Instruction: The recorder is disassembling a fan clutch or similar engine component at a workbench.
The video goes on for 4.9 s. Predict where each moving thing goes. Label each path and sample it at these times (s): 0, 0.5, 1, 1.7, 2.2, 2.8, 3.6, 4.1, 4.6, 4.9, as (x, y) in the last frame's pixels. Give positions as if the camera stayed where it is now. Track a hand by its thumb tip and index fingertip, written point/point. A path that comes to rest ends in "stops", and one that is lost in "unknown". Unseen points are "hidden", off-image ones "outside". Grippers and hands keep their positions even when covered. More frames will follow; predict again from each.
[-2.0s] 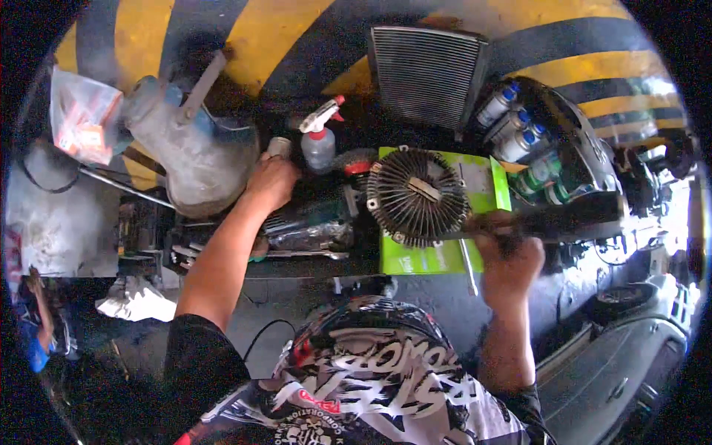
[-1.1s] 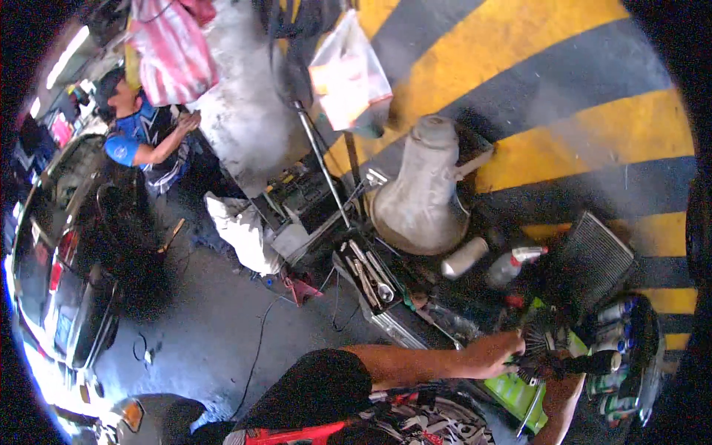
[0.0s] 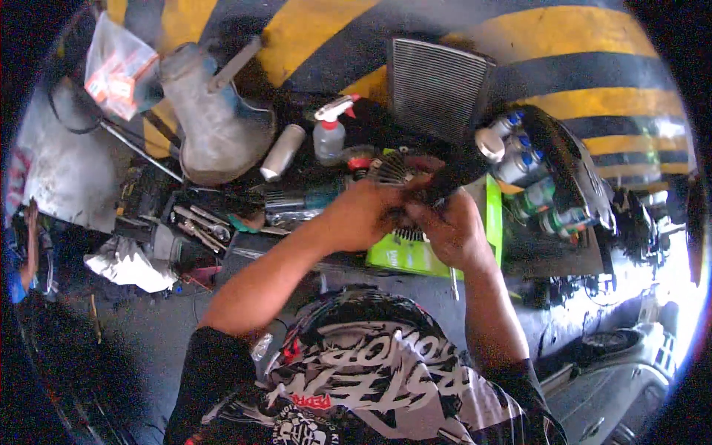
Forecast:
large black-handled screwdriver with metal cap: (451, 176) (442, 168) (455, 171) (452, 173) (454, 179) (454, 114) (420, 118) (431, 129) (436, 127) (429, 123)
left hand: (403, 223)/(423, 184) (404, 218)/(417, 194) (408, 219)/(419, 191) (406, 221)/(419, 186) (393, 237)/(380, 221) (299, 168)/(299, 160) (393, 214)/(372, 179) (386, 180)/(394, 160) stops
right hand: (408, 205)/(409, 180) (403, 205)/(407, 173) (405, 207)/(410, 179) (398, 209)/(404, 180) (406, 211)/(417, 203) (410, 141)/(422, 133) (386, 157)/(384, 145) (387, 165)/(391, 144) (389, 160)/(402, 142) (381, 163)/(390, 139)

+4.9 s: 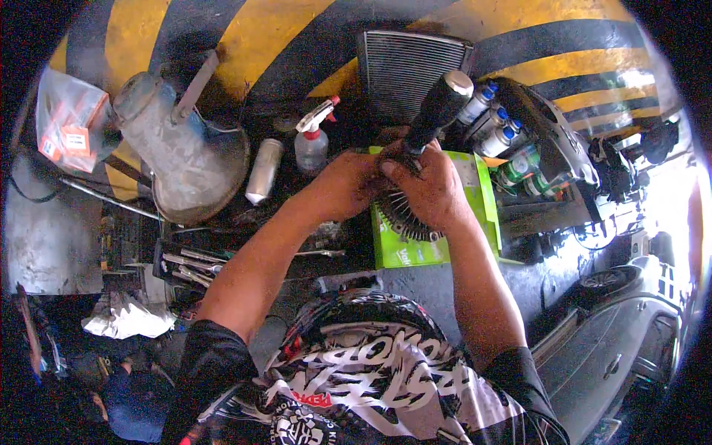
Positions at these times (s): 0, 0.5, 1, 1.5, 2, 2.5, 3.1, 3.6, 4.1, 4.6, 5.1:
large black-handled screwdriver with metal cap: (429, 122) (436, 123) (421, 126) (479, 101) (466, 101) (467, 101) (463, 99) (469, 95) (469, 84) (482, 112) (480, 113)
left hand: (391, 181)/(396, 160) (393, 188)/(383, 170) (378, 200)/(376, 189) (323, 172)/(322, 164) (311, 165)/(307, 159) (412, 141)/(414, 129) (426, 145)/(419, 134) (434, 144)/(432, 131) (433, 145)/(430, 137) (415, 145)/(422, 134) (401, 154)/(414, 148)
right hand: (387, 170)/(390, 143) (389, 167)/(394, 143) (388, 176)/(390, 160) (432, 129)/(439, 119) (430, 124)/(433, 116) (431, 127)/(439, 125) (429, 121)/(437, 122) (437, 119)/(442, 116) (444, 115)/(445, 108) (431, 123)/(436, 121) (435, 127)/(441, 127)

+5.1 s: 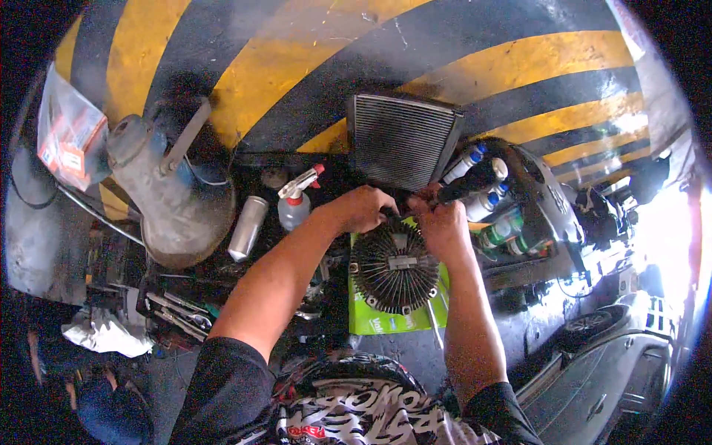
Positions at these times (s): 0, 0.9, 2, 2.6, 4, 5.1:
large black-handled screwdriver with metal cap: (463, 186) (452, 170) (449, 171) (455, 174) (533, 297) (494, 358)
left hand: (383, 222)/(395, 215) (399, 220)/(405, 205) (392, 219)/(400, 208) (381, 223)/(393, 216) (381, 219)/(386, 211) (308, 280)/(323, 249)
right hand: (415, 201)/(422, 199) (414, 201)/(417, 190) (407, 201)/(418, 195) (405, 202)/(420, 205) (495, 321)/(498, 309) (470, 369)/(471, 364)

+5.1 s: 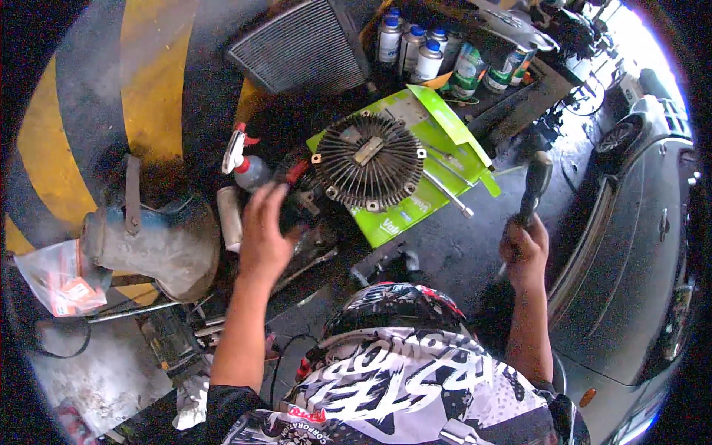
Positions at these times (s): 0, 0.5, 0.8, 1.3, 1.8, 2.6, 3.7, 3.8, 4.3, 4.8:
finned metal fan clutch: (368, 160) (365, 147) (354, 154) (423, 185) (429, 178) (446, 168) (475, 159) (463, 169) (402, 168) (345, 170)
large black-handled screwdriver with metal cap: (531, 200) (530, 190) (530, 175) (490, 135) (520, 163) (511, 142) (506, 127) (517, 129) (445, 100) (416, 175)
left hand: (300, 228)/(289, 192) (362, 177)/(346, 144) (360, 181)/(322, 154) (450, 233)/(386, 173) (394, 183)/(392, 150) (431, 198)/(437, 175) (441, 210)/(420, 180) (444, 194)/(397, 153) (400, 136)/(382, 122) (339, 136)/(329, 129)
right hand: (512, 224)/(511, 218) (520, 211)/(519, 212) (523, 198)/(520, 196) (481, 149)/(462, 155) (513, 191)/(483, 176) (510, 174)/(469, 143) (514, 132)/(482, 130) (520, 133)/(489, 132) (458, 106)/(430, 127) (445, 190)/(446, 184)

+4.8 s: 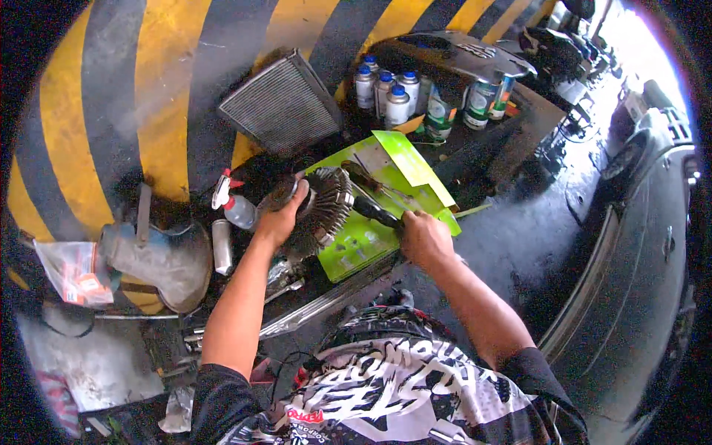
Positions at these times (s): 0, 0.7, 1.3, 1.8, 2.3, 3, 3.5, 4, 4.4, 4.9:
finned metal fan clutch: (314, 211) (339, 192) (344, 193) (334, 194) (344, 191) (342, 191) (337, 192) (344, 191) (350, 193) (343, 193)
large black-handled screwdriver with metal cap: (382, 216) (389, 232) (403, 233) (399, 230) (389, 244) (390, 250) (395, 227) (390, 250) (396, 254) (392, 234)
left hand: (303, 183)/(302, 175) (338, 173)/(327, 167) (341, 173)/(329, 167) (335, 176)/(324, 167) (341, 174)/(327, 164) (340, 174)/(328, 165) (336, 178)/(323, 170) (340, 176)/(329, 167) (346, 181)/(332, 169) (349, 183)/(332, 166)
right hand: (409, 230)/(411, 224) (418, 266)/(416, 233) (429, 265)/(421, 230) (419, 273)/(411, 232) (417, 273)/(409, 241) (421, 276)/(411, 241) (420, 273)/(413, 232) (421, 281)/(409, 247) (419, 282)/(413, 245) (417, 279)/(413, 242)

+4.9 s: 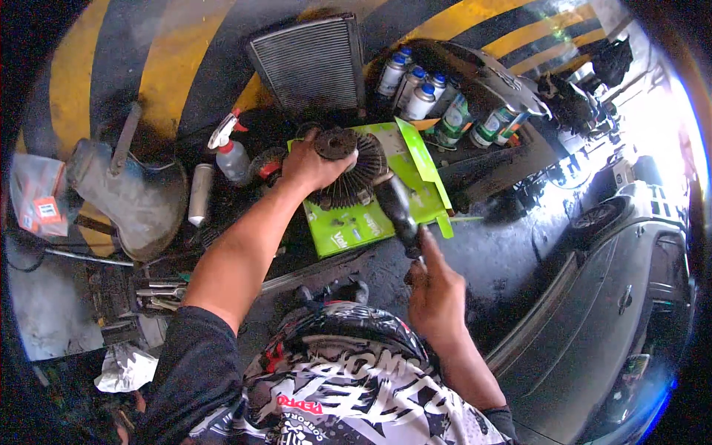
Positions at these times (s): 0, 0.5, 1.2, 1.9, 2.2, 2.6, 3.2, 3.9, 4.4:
large black-handled screwdriver with metal cap: (402, 220) (425, 231) (434, 251) (423, 233) (408, 224) (414, 243) (384, 239) (387, 247) (410, 226)
left hand: (358, 160)/(342, 138) (354, 155)/(340, 136) (352, 157)/(335, 130) (347, 162)/(334, 141) (346, 161)/(335, 137) (340, 158)/(326, 136) (348, 151)/(334, 129) (355, 147)/(340, 118) (347, 148)/(334, 128)
right hand: (417, 271)/(421, 233) (417, 267)/(423, 233) (419, 270)/(429, 234) (420, 274)/(431, 233) (419, 276)/(428, 233) (424, 275)/(430, 234) (409, 274)/(404, 236) (405, 284)/(403, 244) (416, 269)/(422, 236)

